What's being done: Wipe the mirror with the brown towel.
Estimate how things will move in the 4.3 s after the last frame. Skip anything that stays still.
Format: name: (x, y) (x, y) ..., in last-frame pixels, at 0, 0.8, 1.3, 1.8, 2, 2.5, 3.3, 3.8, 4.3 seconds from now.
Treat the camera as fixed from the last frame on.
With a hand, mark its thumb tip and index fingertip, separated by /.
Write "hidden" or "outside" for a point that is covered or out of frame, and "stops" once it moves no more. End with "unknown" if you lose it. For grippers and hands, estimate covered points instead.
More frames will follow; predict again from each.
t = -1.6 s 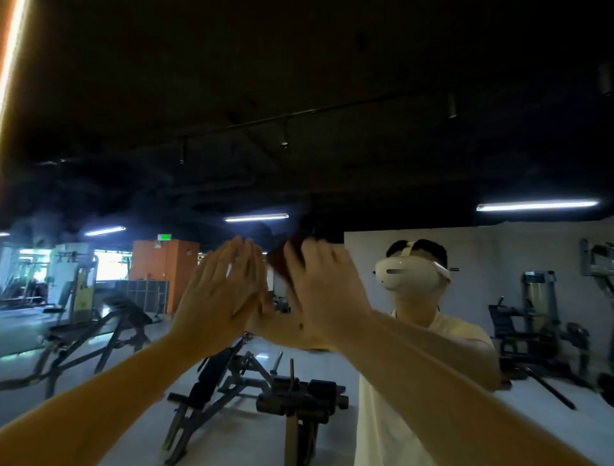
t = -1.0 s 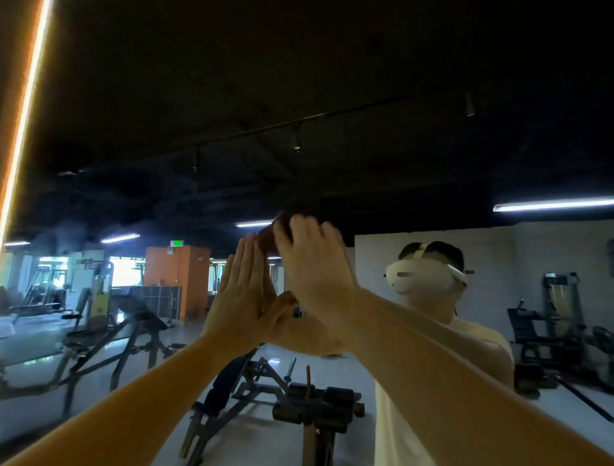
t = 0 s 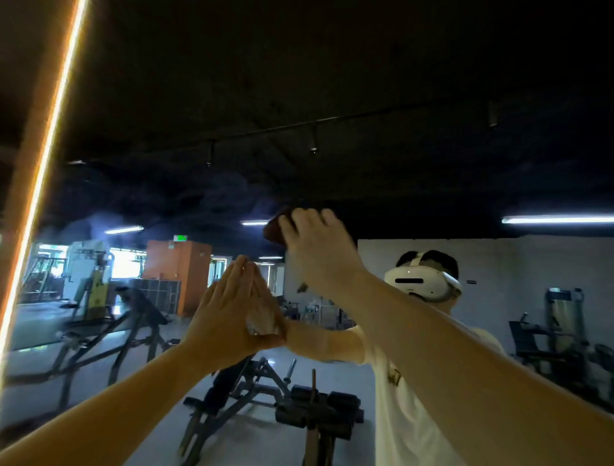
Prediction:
brown towel: (284, 228) (268, 243) (352, 258) (352, 278) (369, 262) (341, 299) (415, 287) (282, 351) (337, 350)
left hand: (285, 345)/(250, 260) (281, 334)/(249, 269) (283, 336)/(250, 268) (281, 337)/(248, 266) (282, 336)/(249, 268) (282, 339)/(247, 266) (281, 344)/(247, 265) (246, 366)/(233, 301) (263, 395)/(245, 332)
right hand: (298, 252)/(291, 217) (280, 272)/(276, 234) (337, 279)/(365, 249) (359, 321)/(360, 271) (363, 298)/(378, 251) (354, 337)/(353, 291) (419, 326)/(430, 282) (300, 386)/(288, 342) (319, 380)/(347, 342)

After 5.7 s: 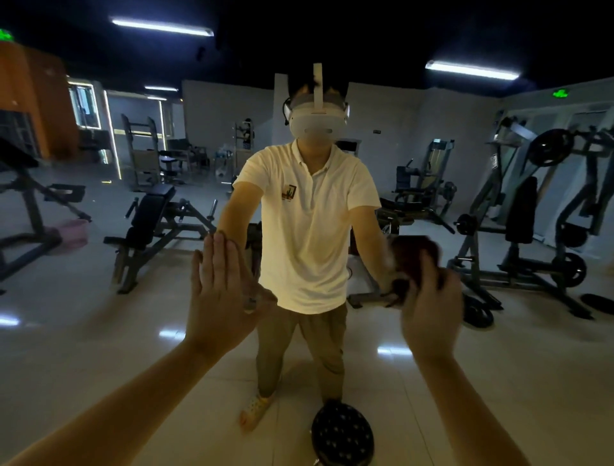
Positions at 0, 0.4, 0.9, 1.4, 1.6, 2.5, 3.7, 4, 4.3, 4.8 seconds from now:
brown towel: (414, 259) (281, 292) (417, 313) (254, 276) (333, 183) (272, 3) outside (129, 5) outside outside
left hand: (274, 295)/(228, 242) (267, 311)/(226, 245) (259, 316)/(225, 244) (196, 286)/(183, 228) (191, 235)/(163, 178) (178, 78)/(128, 5) (129, 41)/outside (125, 43)/outside (128, 48)/outside (127, 47)/outside
right hand: (413, 275)/(428, 258) (274, 306)/(280, 294) (411, 332)/(425, 315) (259, 308)/(256, 274) (329, 208)/(344, 167) (258, 44)/outside outside (153, 51)/outside outside outside

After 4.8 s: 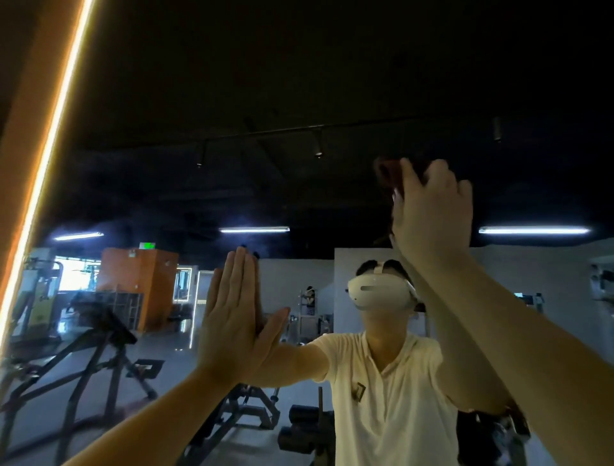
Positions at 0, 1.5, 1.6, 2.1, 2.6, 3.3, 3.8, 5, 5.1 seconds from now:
brown towel: (397, 174) (390, 254) (374, 249) (419, 301) (304, 418) outside outside outside outside
left hand: (282, 304)/(249, 257) (288, 340)/(250, 257) (289, 339)/(249, 256) (287, 349)/(248, 255) (256, 460)/(231, 361) outside/(232, 401) outside outside outside
right hand: (394, 196)/(409, 161) (393, 284)/(400, 238) (371, 279)/(385, 231) (413, 334)/(427, 295) (315, 460)/(309, 404) outside outside outside outside

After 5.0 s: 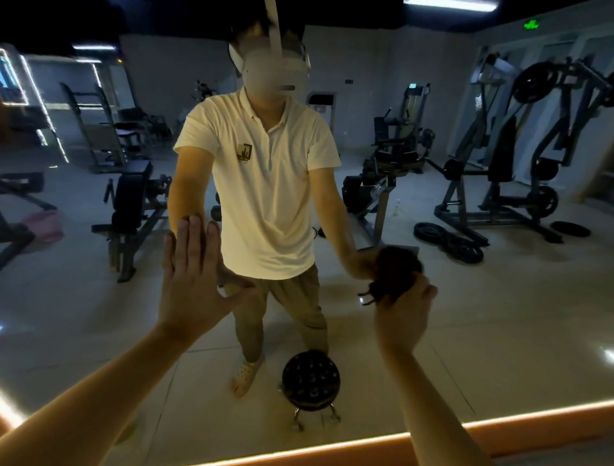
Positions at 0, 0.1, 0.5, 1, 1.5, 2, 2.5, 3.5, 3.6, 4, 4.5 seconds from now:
brown towel: (396, 272) (397, 271) (201, 275) (246, 82) outside (182, 26) outside outside outside outside outside
left hand: (254, 284)/(207, 223) (255, 284)/(207, 224) (180, 267)/(168, 211) (144, 119)/(83, 55) (144, 125)/(84, 59) outside outside outside outside outside outside
right hand: (391, 291)/(408, 276) (388, 292)/(404, 276) (206, 297)/(203, 270) (245, 119)/(256, 71) (243, 1)/outside (214, 70)/outside outside outside outside outside outside

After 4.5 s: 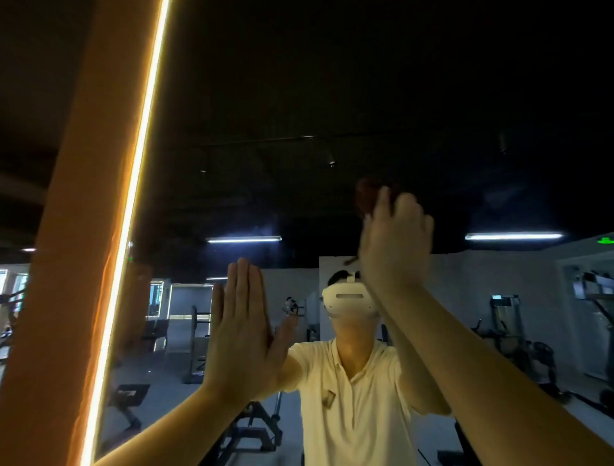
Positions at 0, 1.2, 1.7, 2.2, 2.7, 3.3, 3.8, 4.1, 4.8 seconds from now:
brown towel: (376, 198) (338, 354) (281, 333) (410, 311) (355, 423) outside outside outside outside
left hand: (290, 314)/(253, 268) (274, 381)/(218, 292) (271, 379)/(219, 294) (271, 387)/(220, 296) outside/(225, 417) outside outside outside outside
right hand: (370, 219)/(390, 192) (356, 380)/(340, 343) (294, 363)/(292, 324) (414, 336)/(421, 309) (385, 448)/(368, 419) outside outside outside outside

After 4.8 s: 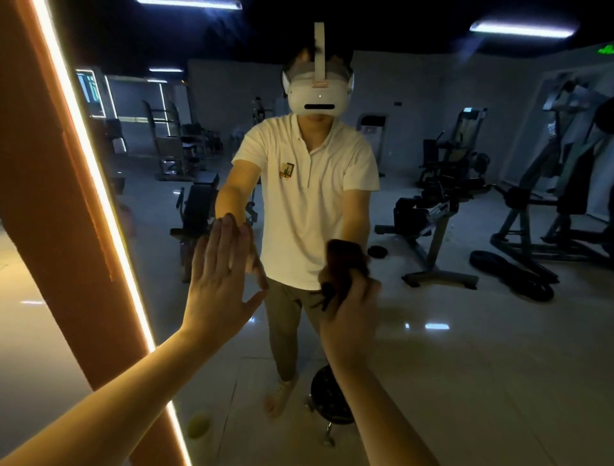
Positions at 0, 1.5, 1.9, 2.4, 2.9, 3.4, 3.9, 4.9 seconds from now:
brown towel: (344, 268) outside outside outside outside outside (107, 88) (276, 203)
left hand: (267, 289)/(237, 225) (174, 118)/(134, 33) (67, 9)/outside outside outside outside (127, 105)/(89, 68) (304, 216)/(273, 189)
right hand: (332, 292)/(351, 270) outside (141, 52)/outside outside (274, 82)/(263, 25) (296, 84)/(291, 31) (310, 172)/(316, 132) (367, 240)/(351, 196)

